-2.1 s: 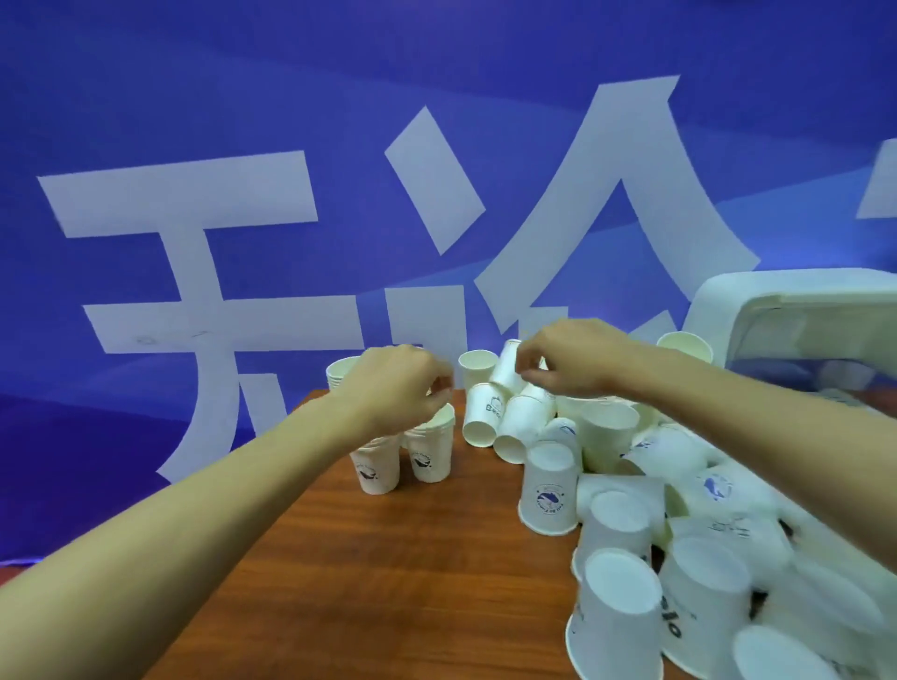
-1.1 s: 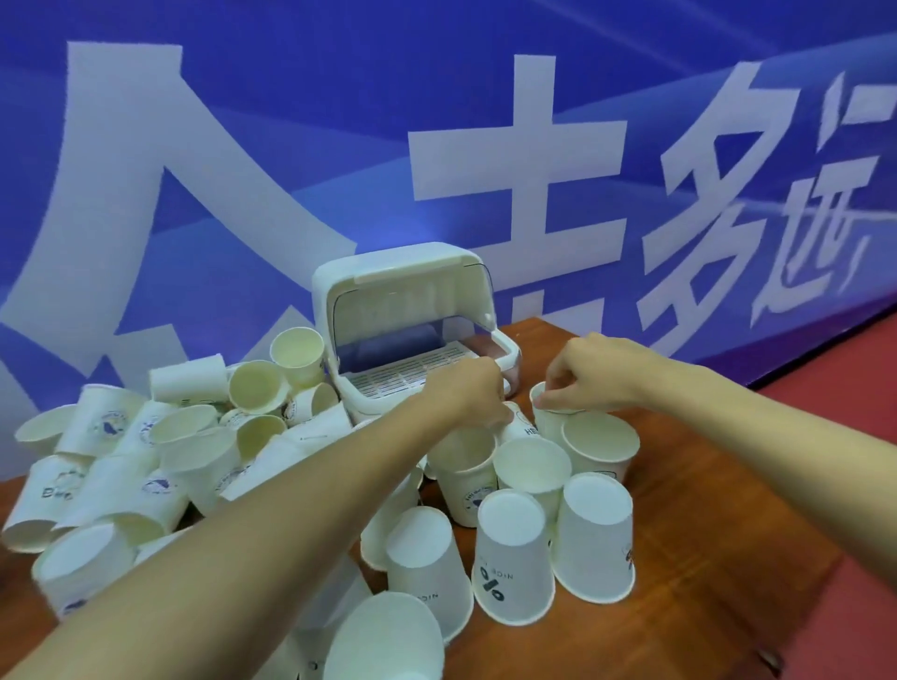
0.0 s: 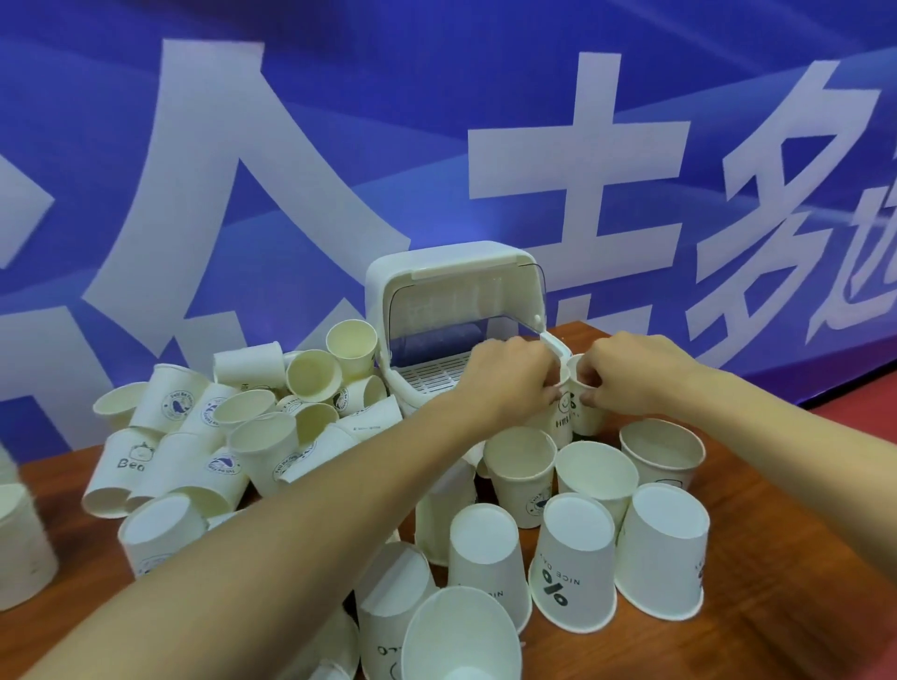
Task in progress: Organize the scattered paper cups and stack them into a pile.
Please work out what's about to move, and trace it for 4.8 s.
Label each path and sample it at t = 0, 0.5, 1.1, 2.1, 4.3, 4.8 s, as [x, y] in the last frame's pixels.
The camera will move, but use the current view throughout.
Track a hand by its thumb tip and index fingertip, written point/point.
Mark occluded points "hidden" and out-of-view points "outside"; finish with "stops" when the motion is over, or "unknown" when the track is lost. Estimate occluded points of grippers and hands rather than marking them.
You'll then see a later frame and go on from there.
white HELLO paper cup: [555, 414] [290, 376] outside outside hidden hidden
white paper cup with percent sign: [586, 400] [341, 363] outside outside hidden hidden
white paper cup with blue logo: [521, 474] [521, 474] hidden hidden [519, 411] [249, 412]
white HELLO paper cup: [660, 456] hidden hidden hidden [656, 433] [307, 374]
left hand: [569, 375]/[554, 376] [311, 342]/[301, 351] outside outside [520, 394]/[513, 393] [206, 388]/[216, 393]
right hand: [578, 388]/[589, 389] [356, 348]/[372, 351] outside outside [615, 391]/[636, 382] [304, 343]/[321, 342]

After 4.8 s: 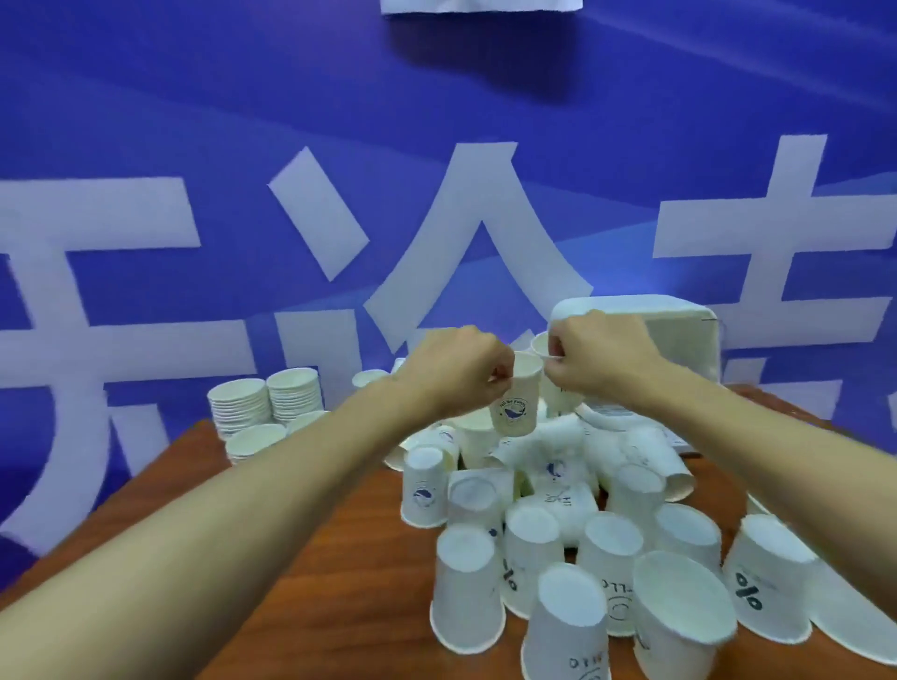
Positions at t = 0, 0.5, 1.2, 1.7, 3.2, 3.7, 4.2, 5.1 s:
white paper cup with blue logo: [516, 394] [235, 397] [257, 421] [272, 443] hidden hidden hidden hidden
white HELLO paper cup: [555, 376] [303, 387] [304, 410] [312, 431] hidden hidden hidden hidden
white paper cup: hidden hidden hidden hidden [815, 522] hidden hidden [290, 374]
white paper cup with percent sign: [858, 611] hidden hidden hidden [854, 595] [849, 554] [845, 518] [356, 368]
left hand: [505, 371]/[502, 376] [217, 384]/[219, 388] [243, 415]/[244, 421] [258, 447]/[259, 456] [866, 541]/[825, 504] unknown
right hand: [555, 354]/[565, 355] [314, 377]/[318, 374] [304, 401]/[310, 403] [309, 431]/[312, 434] [846, 494]/[826, 473] unknown

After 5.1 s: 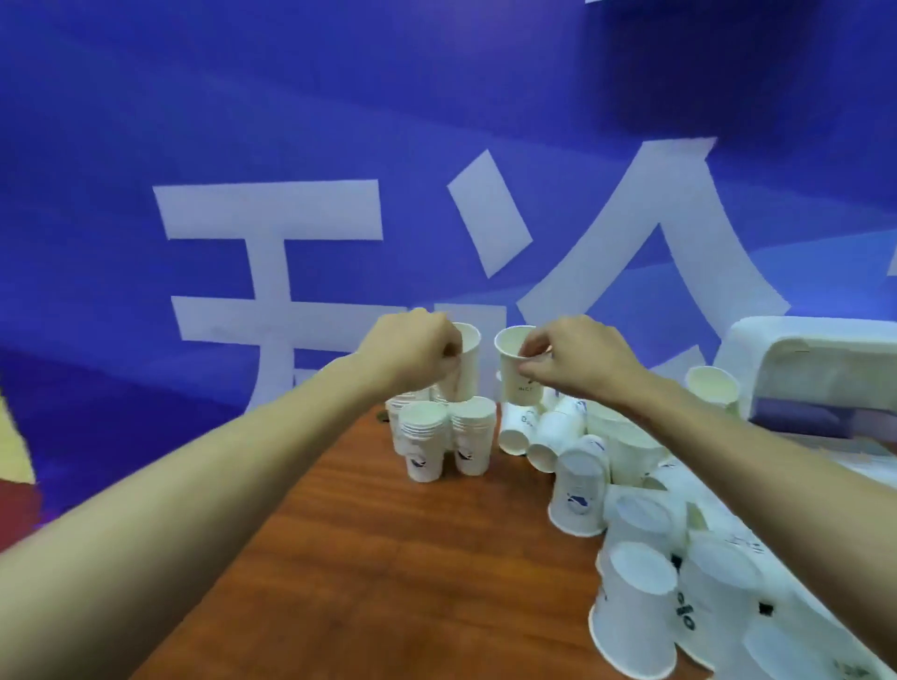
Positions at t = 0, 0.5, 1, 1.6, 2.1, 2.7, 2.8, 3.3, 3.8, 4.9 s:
white paper cup: [458, 362] [423, 383] [431, 420] hidden hidden hidden hidden hidden hidden hidden
white paper cup with percent sign: [520, 365] [470, 386] [468, 405] hidden hidden hidden hidden hidden hidden hidden
white paper cup with bear drawing: [818, 510] [818, 510] [818, 510] [818, 510] [818, 510] [820, 501] [821, 506] [850, 495] [829, 486] [425, 371]
white HELLO paper cup: outside outside outside outside outside [889, 533] [884, 534] outside outside [467, 366]
left hand: [448, 351]/[446, 359] [415, 374]/[415, 379] [435, 420]/[422, 432] [445, 416]/[435, 415] [699, 451]/[681, 450] [848, 501]/[787, 479] [852, 512]/[795, 487] [861, 506]/[836, 488] [843, 485]/[818, 475] [425, 371]/[426, 366]
right hand: [528, 363]/[521, 363] [473, 381]/[472, 382] [463, 395]/[483, 412] [463, 392]/[476, 393] [820, 426]/[824, 437] [880, 518]/[876, 481] [874, 523]/[872, 488] outside [892, 516]/[894, 495] [487, 367]/[493, 364]

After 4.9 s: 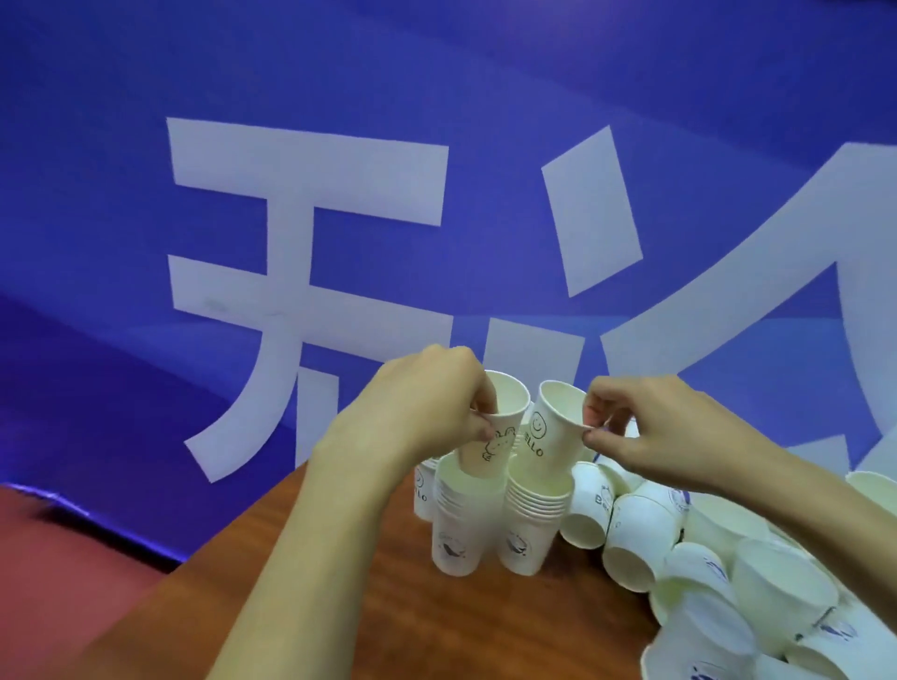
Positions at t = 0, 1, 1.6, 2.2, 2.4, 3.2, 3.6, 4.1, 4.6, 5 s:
white paper cup with bear drawing: [491, 425] [483, 490] hidden hidden hidden hidden hidden hidden hidden hidden
white HELLO paper cup: [555, 428] [562, 483] hidden hidden hidden hidden hidden hidden hidden hidden
white paper cup with Hi cat drawing: outside outside outside outside outside [530, 422] [483, 441] [482, 479] stops
white paper cup with blue logo: outside outside outside outside outside [589, 419] [557, 443] [535, 474] [538, 477] [540, 482]
left hand: [490, 426]/[492, 416] [520, 466]/[505, 462] outside outside/[892, 675] outside/[847, 677] [537, 407]/[525, 405] [480, 443]/[474, 436] [498, 495]/[485, 493] [494, 497]/[484, 494] [503, 473]/[490, 451]
right hand: [583, 433]/[595, 432] [587, 448]/[592, 460] outside outside outside [598, 407]/[591, 404] [569, 437]/[565, 435] [528, 475]/[551, 501] [528, 475]/[558, 505] [529, 477]/[550, 508]

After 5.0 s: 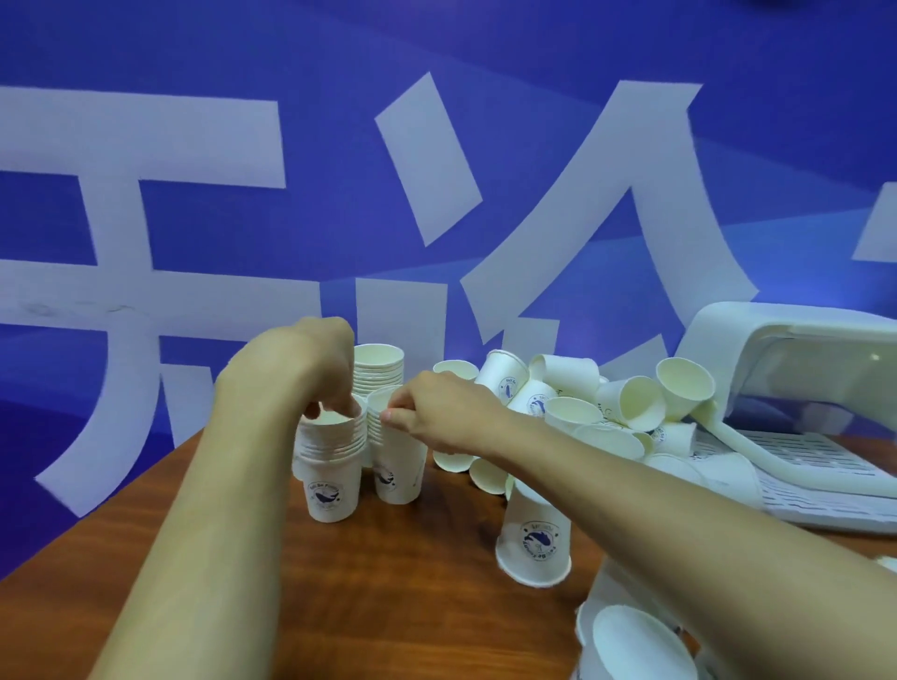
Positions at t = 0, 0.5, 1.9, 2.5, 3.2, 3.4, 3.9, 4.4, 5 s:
white paper cup with blue logo: [535, 533] [532, 537] [455, 379] [329, 369] [330, 416] [329, 411] [333, 410] hidden hidden
white paper cup with blue logo: hidden [601, 472] [532, 361] [390, 373] [392, 405] [392, 405] [398, 398] hidden hidden
left hand: [352, 409]/[338, 393] [591, 517]/[561, 459] [448, 350]/[435, 357] [321, 342]/[328, 343] [347, 426]/[337, 429] [348, 426]/[331, 429] [385, 377]/[370, 376] [564, 447]/[563, 419] [560, 446]/[543, 446]
right hand: [382, 410]/[406, 435] [592, 427]/[605, 436] [545, 350]/[534, 349] [408, 374]/[408, 382] [388, 406]/[393, 420] [389, 406]/[394, 424] [399, 384]/[402, 395] [684, 412]/[677, 421] [631, 485]/[632, 433]

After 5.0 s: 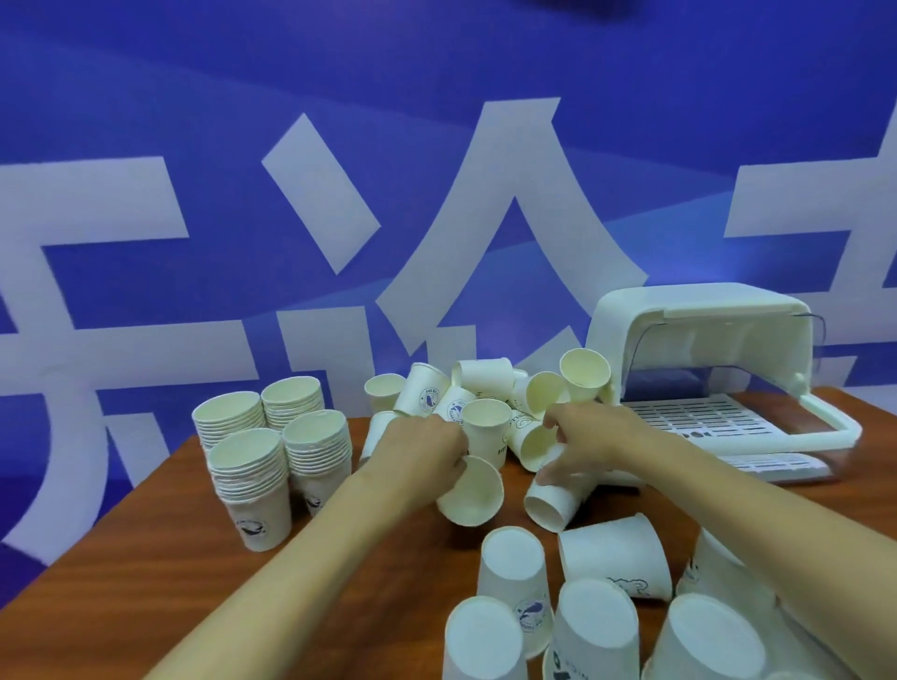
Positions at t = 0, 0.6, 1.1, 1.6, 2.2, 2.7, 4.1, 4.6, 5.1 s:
white paper cup with small print: [469, 491] [447, 510] [448, 508] [349, 402] [230, 415] [246, 456] hidden hidden hidden
white paper cup with blue logo: [558, 494] [514, 479] [507, 481] [390, 369] [290, 404] [307, 439] hidden hidden hidden
white paper cup with cream interior: [540, 394] [540, 394] [540, 394] [540, 394] [540, 394] [540, 394] [549, 396] [548, 399] [542, 335]
white paper cup with cream interior: [584, 374] [584, 374] [584, 374] [584, 374] [584, 374] [584, 374] [583, 373] [581, 372] [577, 316]
left hand: [463, 452]/[452, 452] [459, 483]/[446, 467] [442, 514]/[424, 510] [349, 408]/[318, 415] [221, 408]/[212, 426] [253, 454]/[220, 488] [511, 387]/[538, 391] [523, 394]/[523, 403] [497, 346]/[513, 354]
right hand: [531, 476]/[539, 426] [522, 476]/[520, 457] [510, 479]/[514, 471] [399, 365]/[402, 373] [307, 394]/[300, 395] [302, 436]/[323, 452] [602, 385]/[586, 370] [592, 385]/[590, 390] [568, 323]/[585, 330]

